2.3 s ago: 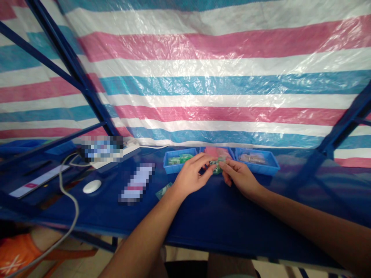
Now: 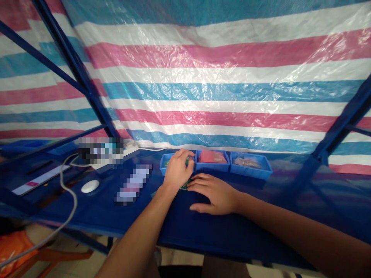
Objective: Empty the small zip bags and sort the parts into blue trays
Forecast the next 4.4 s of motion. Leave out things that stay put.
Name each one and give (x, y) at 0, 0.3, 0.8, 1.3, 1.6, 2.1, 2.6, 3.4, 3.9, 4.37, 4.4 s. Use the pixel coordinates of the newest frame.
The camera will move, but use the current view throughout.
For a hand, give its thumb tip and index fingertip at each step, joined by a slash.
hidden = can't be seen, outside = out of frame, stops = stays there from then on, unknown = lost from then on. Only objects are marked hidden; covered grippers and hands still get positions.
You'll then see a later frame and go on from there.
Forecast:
small green zip bag: (186, 185) (188, 188) (203, 173) (207, 171) (208, 171) (208, 168) (209, 168) (210, 169) (209, 164) (239, 137) (242, 135)
left hand: (191, 159)/(196, 157) (191, 159)/(195, 157) (210, 178)/(210, 166) (207, 171)/(209, 162) (212, 183)/(214, 168) (206, 170)/(210, 168) (211, 180)/(212, 163) (212, 180)/(213, 162) (205, 167)/(206, 162) (203, 166)/(205, 160) (202, 166)/(204, 161)
right hand: (193, 213)/(186, 192) (194, 203)/(187, 192) (208, 174)/(207, 172) (211, 171)/(213, 167) (212, 168)/(214, 164) (213, 166)/(209, 167) (214, 164)/(219, 177) (215, 165)/(217, 172) (214, 167)/(211, 169) (244, 140)/(245, 138) (248, 138)/(247, 136)

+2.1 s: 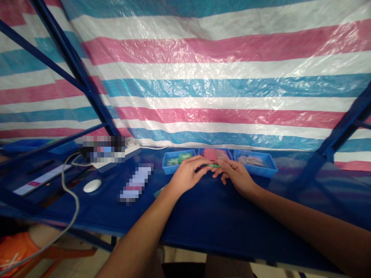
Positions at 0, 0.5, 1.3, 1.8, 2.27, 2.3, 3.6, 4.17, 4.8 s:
small green zip bag: (212, 166) (213, 167) (214, 167) (213, 162) (244, 134) (247, 132) hidden hidden hidden
small green zip bag: (158, 192) (158, 192) (158, 192) (158, 192) (158, 192) (158, 192) (175, 189) (210, 191) (221, 167)
left hand: (210, 169)/(214, 166) (215, 179)/(216, 161) (216, 179)/(217, 160) (209, 165)/(210, 160) (206, 164)/(208, 158) (206, 164)/(208, 159) (175, 173)/(172, 162) (207, 194)/(213, 190) (220, 172)/(220, 163)
right hand: (217, 164)/(212, 166) (218, 163)/(223, 175) (219, 163)/(221, 171) (218, 165)/(215, 168) (250, 137)/(250, 135) (253, 135)/(253, 133) (218, 189)/(209, 179) (221, 182)/(213, 173) (224, 174)/(226, 172)

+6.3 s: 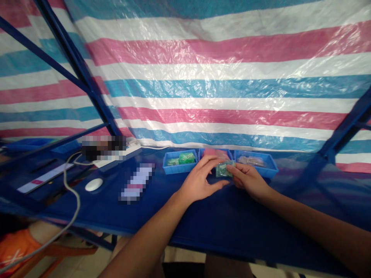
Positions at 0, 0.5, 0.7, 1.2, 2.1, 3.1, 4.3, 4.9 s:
small green zip bag: (224, 169) (222, 165) (223, 167) (202, 156) hidden hidden hidden hidden
blue plastic tray: (257, 164) (257, 164) (257, 164) (257, 164) (255, 164) (227, 171) (234, 172) (241, 168)
bunch of clear zip bags: (253, 161) (253, 161) (253, 161) (253, 161) (253, 161) hidden (222, 191) (223, 195)
left hand: (226, 182)/(227, 162) (219, 171)/(219, 171) (224, 177)/(223, 160) (199, 158)/(199, 149) (201, 163)/(204, 162) (228, 205)/(230, 167) (234, 204)/(235, 185) (229, 201)/(231, 194)
right hand: (228, 167)/(233, 178) (226, 171)/(227, 164) (228, 168)/(229, 173) (236, 160)/(229, 171) (272, 172)/(263, 151) (229, 179)/(234, 149) (232, 177)/(231, 150) unknown

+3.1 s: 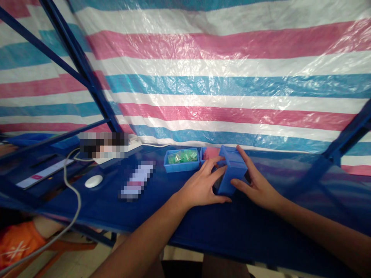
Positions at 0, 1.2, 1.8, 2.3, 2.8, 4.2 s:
blue plastic tray: (232, 171) (237, 172) (244, 168) (250, 166) (264, 152) (273, 157)
blue plastic tray: (210, 157) (210, 157) (210, 157) (210, 157) (210, 157) (220, 156)
bunch of clear zip bags: hidden (224, 191) (226, 195) (223, 191) (214, 186) (207, 182)
left hand: (231, 205)/(234, 166) (236, 204)/(238, 185) (232, 201)/(234, 194) (228, 195)/(232, 192) (226, 192)/(221, 186) (216, 184)/(214, 182)

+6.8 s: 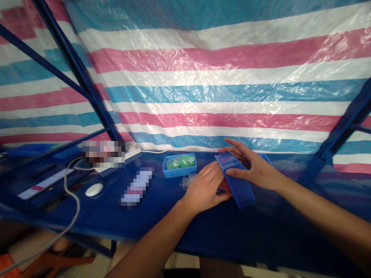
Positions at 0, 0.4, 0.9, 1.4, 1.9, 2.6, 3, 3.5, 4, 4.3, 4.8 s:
blue plastic tray: (236, 180) (236, 179) (235, 180) (253, 175) (273, 164) (220, 151) (217, 160) stops
stack of red zip bags: (225, 186) (224, 187) (224, 189) (228, 187) (234, 189) (234, 189) (229, 188) stops
left hand: (232, 195)/(233, 167) (230, 193)/(233, 171) (229, 197)/(231, 176) (224, 201)/(233, 183) (233, 214)/(234, 183) (236, 215)/(237, 180) (216, 175)/(218, 168) (196, 169)/(200, 163) (197, 166)/(204, 163) stops
right hand: (228, 173)/(225, 140) (226, 173)/(225, 143) (224, 178)/(225, 144) (248, 171)/(247, 135) (276, 159)/(264, 134) (230, 159)/(233, 152) (226, 169)/(222, 161) (232, 170)/(226, 162) (233, 168)/(225, 164) (234, 166)/(226, 165) (234, 165)/(226, 165)

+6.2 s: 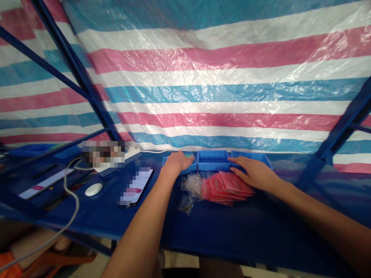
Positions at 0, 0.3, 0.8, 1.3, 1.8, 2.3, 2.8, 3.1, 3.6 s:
bunch of green zip bags: (187, 158) (187, 158) (188, 159) (187, 159) (187, 156) (188, 151) (200, 175) (203, 179) (205, 181)
left hand: (194, 157)/(182, 156) (193, 161)/(186, 157) (191, 165)/(186, 157) (188, 165)/(185, 156) (185, 161)/(186, 149) (192, 156)/(188, 143) (205, 179)/(201, 168) (206, 184)/(205, 170) (207, 180)/(207, 167)

